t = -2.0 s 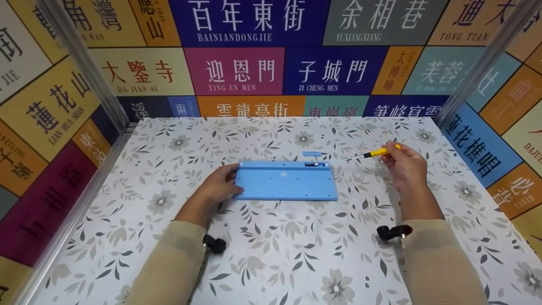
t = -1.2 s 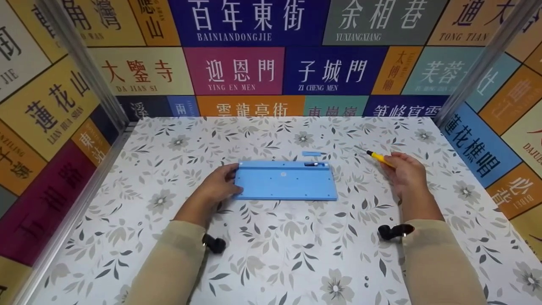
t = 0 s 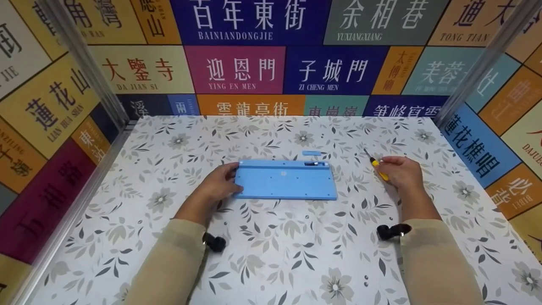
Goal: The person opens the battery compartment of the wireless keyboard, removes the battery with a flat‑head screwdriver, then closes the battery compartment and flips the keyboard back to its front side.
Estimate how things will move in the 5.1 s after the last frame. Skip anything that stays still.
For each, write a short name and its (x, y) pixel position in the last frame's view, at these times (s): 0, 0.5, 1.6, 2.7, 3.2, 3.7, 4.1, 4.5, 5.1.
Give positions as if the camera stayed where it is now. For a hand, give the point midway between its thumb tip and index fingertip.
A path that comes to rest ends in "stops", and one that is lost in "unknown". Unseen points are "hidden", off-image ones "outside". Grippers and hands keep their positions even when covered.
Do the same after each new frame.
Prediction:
small black battery: (313, 164) (313, 164) (313, 164) (313, 164) (313, 164) (312, 163) (312, 163) (313, 162) (308, 153)
right hand: (383, 159) (380, 160) (367, 145) (325, 142) (322, 151) (321, 158) (321, 158) (324, 155) (319, 147)

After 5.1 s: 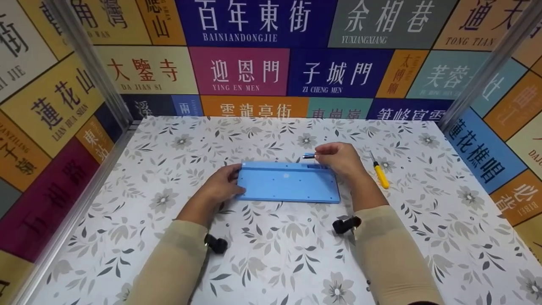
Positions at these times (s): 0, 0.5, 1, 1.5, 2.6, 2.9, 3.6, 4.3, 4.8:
small black battery: (311, 156) (293, 148) (282, 151) (281, 155) stops
right hand: (322, 150) (303, 142) (293, 145) (291, 149) (292, 145) (303, 141) (324, 141) (329, 146) (327, 150)

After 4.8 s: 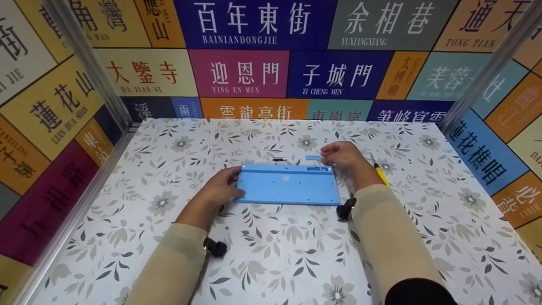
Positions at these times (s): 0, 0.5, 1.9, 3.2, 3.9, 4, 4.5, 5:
blue battery cover: (314, 158) (316, 157) (320, 157) (317, 167) stops
right hand: (327, 152) (327, 154) (330, 153) (329, 162) stops

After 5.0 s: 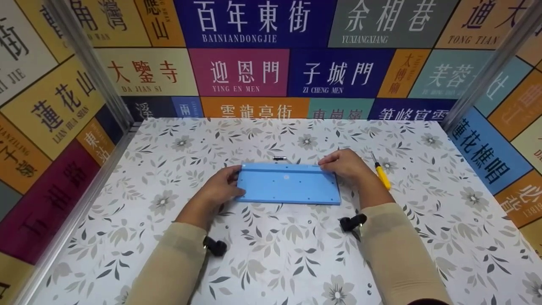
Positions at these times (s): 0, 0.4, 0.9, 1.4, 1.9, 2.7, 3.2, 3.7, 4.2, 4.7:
blue wireless keyboard: (288, 184) (288, 184) (288, 184) (288, 184) (288, 183) (288, 183) (288, 184) (286, 180) (285, 176) (286, 172)
left hand: (248, 175) (249, 175) (249, 175) (248, 175) (249, 175) (249, 175) (248, 171) (248, 163) (248, 151) (250, 142)
right hand: (326, 162) (326, 161) (323, 153) (301, 154) (288, 155) (274, 164) (275, 162) (277, 155) (278, 147) (266, 132)

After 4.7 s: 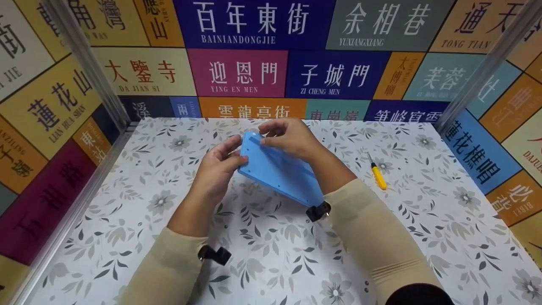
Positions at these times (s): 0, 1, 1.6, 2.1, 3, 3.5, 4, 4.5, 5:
blue wireless keyboard: (285, 172) (288, 168) (287, 161) (300, 162) (320, 164) (327, 166) (332, 168) (327, 169) (316, 172)
left hand: (249, 142) (251, 135) (250, 137) (279, 159) (291, 178) (291, 181) (291, 181) (281, 178) (271, 174)
right hand: (265, 133) (272, 113) (291, 101) (313, 102) (352, 105) (365, 109) (374, 113) (375, 123) (370, 131)

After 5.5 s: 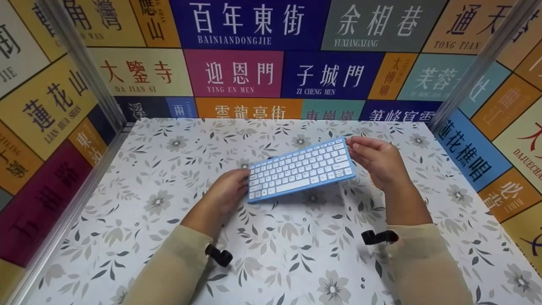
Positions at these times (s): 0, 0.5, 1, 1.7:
blue wireless keyboard: (300, 170) (295, 173) (294, 178) (289, 179)
left hand: (256, 166) (251, 164) (250, 165) (244, 162)
right hand: (356, 138) (353, 146) (351, 155) (344, 161)

